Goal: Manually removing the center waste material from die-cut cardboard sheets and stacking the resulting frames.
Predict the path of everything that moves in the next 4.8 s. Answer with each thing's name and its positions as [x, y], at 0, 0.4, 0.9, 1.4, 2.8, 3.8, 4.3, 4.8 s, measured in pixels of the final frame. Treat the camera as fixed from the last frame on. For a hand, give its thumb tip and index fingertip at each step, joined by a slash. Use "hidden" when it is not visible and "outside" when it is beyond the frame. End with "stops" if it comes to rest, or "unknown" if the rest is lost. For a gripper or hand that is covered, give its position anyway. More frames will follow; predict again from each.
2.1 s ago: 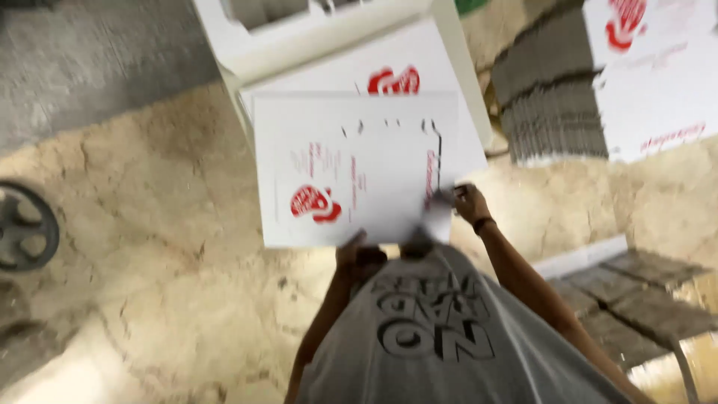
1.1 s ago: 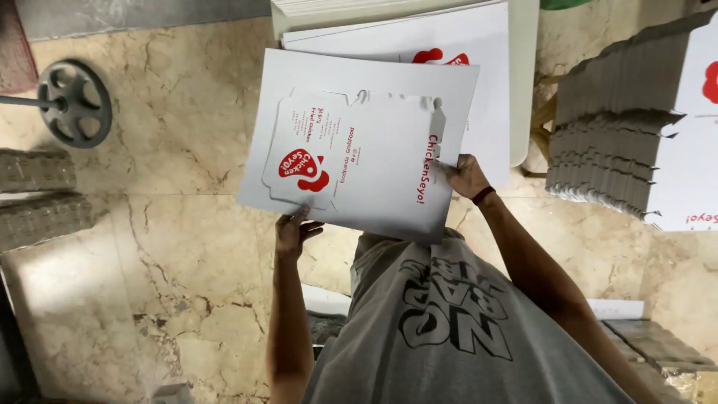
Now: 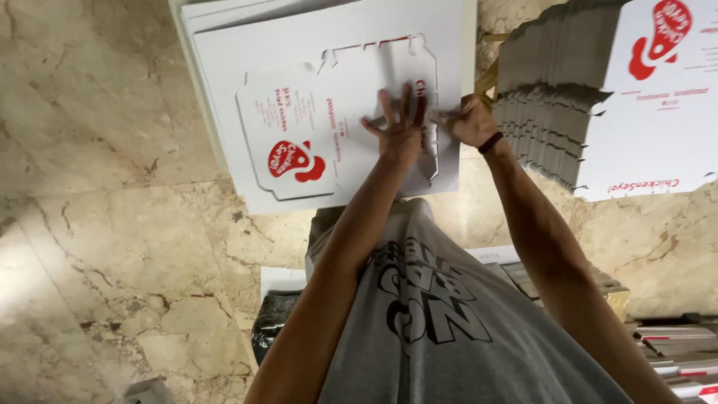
white cardboard frame: [331, 112] [328, 111] [334, 120] [343, 122] [332, 120] [332, 111] [334, 103] [339, 112]
left hand: [414, 140]/[425, 100] [410, 152]/[424, 103] [406, 154]/[427, 106] [374, 176]/[403, 136] [356, 168]/[390, 140] [290, 154]/[276, 120] [264, 167]/[228, 154] [242, 173]/[209, 162]
right hand: [434, 103]/[444, 111] [433, 164]/[441, 177] [431, 192]/[435, 204] [420, 181]/[408, 193] [385, 184]/[374, 194] [377, 210]/[374, 212] [430, 113]/[455, 109] [430, 107]/[451, 95]

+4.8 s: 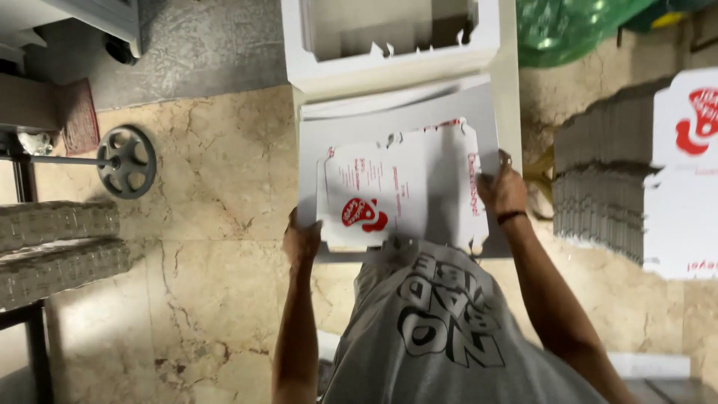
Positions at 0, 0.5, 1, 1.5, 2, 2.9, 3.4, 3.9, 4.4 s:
white printed cardboard box blank: [401, 189] [409, 187] [409, 187] [409, 187] [409, 187] [399, 203] [507, 194] outside outside
white cardboard frame: [402, 180] [387, 93] outside outside [383, 28] stops
left hand: [322, 222]/[300, 213] [301, 151]/[265, 140] [310, 36]/[284, 28] [322, 87]/[326, 68] [333, 103]/[315, 67] [346, 205]/[326, 195] [416, 165]/[428, 134] outside [682, 103]/[683, 69]
right hand: [479, 180]/[498, 172] [500, 82]/[530, 49] outside [450, 64]/[457, 51] [452, 93]/[457, 60] [467, 217]/[482, 208] [586, 245]/[585, 244] outside outside

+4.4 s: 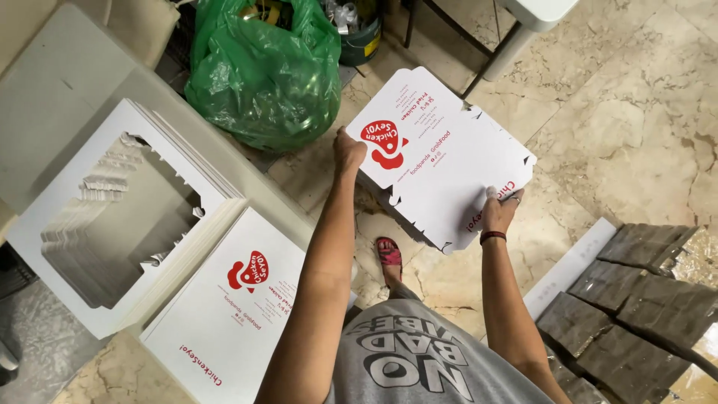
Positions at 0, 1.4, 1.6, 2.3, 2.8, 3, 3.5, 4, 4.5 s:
white printed cardboard box blank: [440, 157] [410, 181] stops
white printed die-cut cardboard sheets: [238, 309] [278, 294] [273, 299] [268, 312] [274, 307] [278, 303] [276, 301] [280, 298] [280, 296]
left hand: [363, 151]/[347, 129] [168, 325]/[156, 318] [164, 323]/[158, 321] [241, 261]/[233, 253] [196, 304]/[177, 297] [166, 332]/[157, 329] [178, 328]/[165, 319] [179, 327]/[166, 323] [179, 324]/[170, 320]
right hand: [487, 187]/[523, 190] [356, 293]/[358, 276] [345, 292]/[349, 282] [326, 317]/[346, 322] [345, 307]/[360, 295] [345, 309]/[357, 293] [334, 314]/[350, 294] [344, 306]/[354, 292] [340, 310]/[350, 295]

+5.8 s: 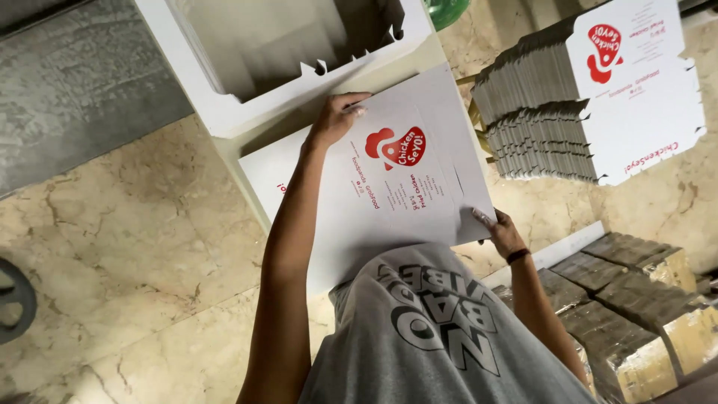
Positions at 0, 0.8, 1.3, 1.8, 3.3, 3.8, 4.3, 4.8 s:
white printed die-cut cardboard sheets: [370, 180] [366, 191] [372, 197] [377, 195] [384, 200] [371, 192] [371, 205] [380, 201]
left hand: [364, 110]/[371, 95] [296, 272]/[277, 261] [442, 195]/[418, 157] [437, 198]/[432, 149] [407, 197]/[406, 147] [391, 200]/[417, 173] [386, 219]/[429, 205] [392, 219]/[428, 205]
right hand: [471, 210]/[475, 207] [452, 216]/[447, 216] [469, 214]/[472, 216] [467, 151]/[460, 160] [430, 120]/[420, 119] [480, 223]/[465, 234] [442, 236]/[441, 232] [448, 237]/[444, 231]

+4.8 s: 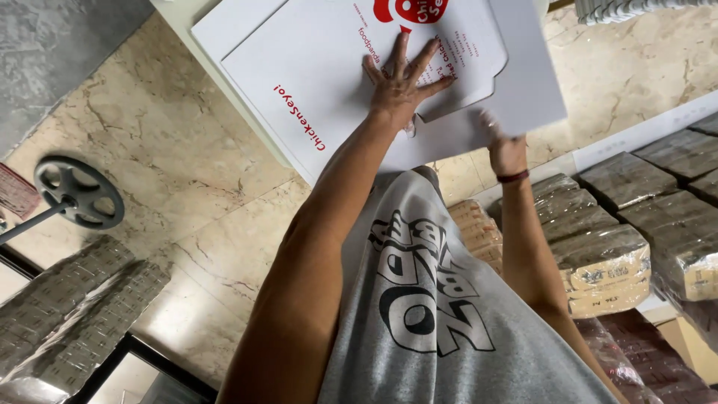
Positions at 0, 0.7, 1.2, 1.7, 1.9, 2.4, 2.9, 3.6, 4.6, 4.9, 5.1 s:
white printed die-cut cardboard sheets: [387, 73] [378, 86] [390, 86] [375, 94] [374, 89] [409, 73] [410, 48] [354, 83] [358, 54] stops
left hand: [404, 97]/[454, 73] [385, 100]/[435, 88] [349, 148]/[390, 138] [339, 144]/[356, 115] [343, 145]/[345, 94] [365, 13]/outside [286, 94]/[280, 85] [375, 168]/[376, 165] [478, 52]/outside [449, 60]/[469, 3] [476, 68]/[472, 14]
right hand: [480, 118]/[478, 110] [486, 114]/[475, 112] [394, 163]/[391, 152] [421, 143]/[417, 142] [392, 160]/[389, 160] [384, 180]/[391, 172] [467, 160]/[470, 143] [487, 25]/[493, 24] outside outside [466, 17]/[502, 17]

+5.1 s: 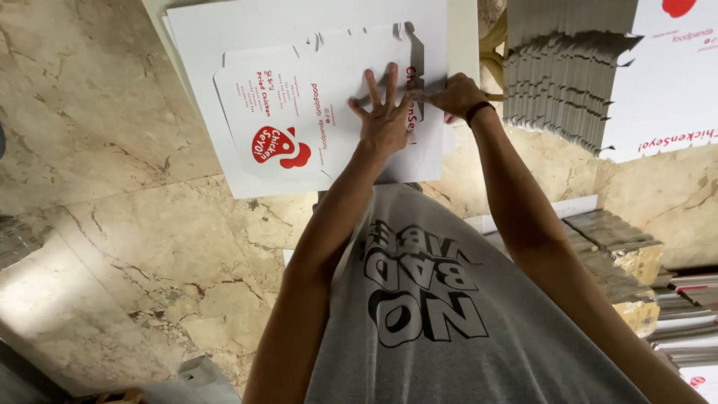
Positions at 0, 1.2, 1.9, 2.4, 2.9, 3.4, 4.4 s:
white printed die-cut cardboard sheets: [314, 95] [319, 105] [326, 105] [322, 105] [307, 96] [320, 103] [317, 109]
left hand: [409, 137]/[415, 94] [400, 139]/[412, 86] [402, 142]/[421, 93] [378, 138]/[420, 103] [393, 134]/[410, 98] [351, 148]/[397, 136] [334, 157]/[364, 120]
right hand: [408, 97]/[434, 107] [423, 153]/[436, 151] [431, 159]/[431, 166] [413, 156]/[408, 173] [396, 172]/[392, 184] [397, 162]/[385, 175] [348, 165]/[340, 183]

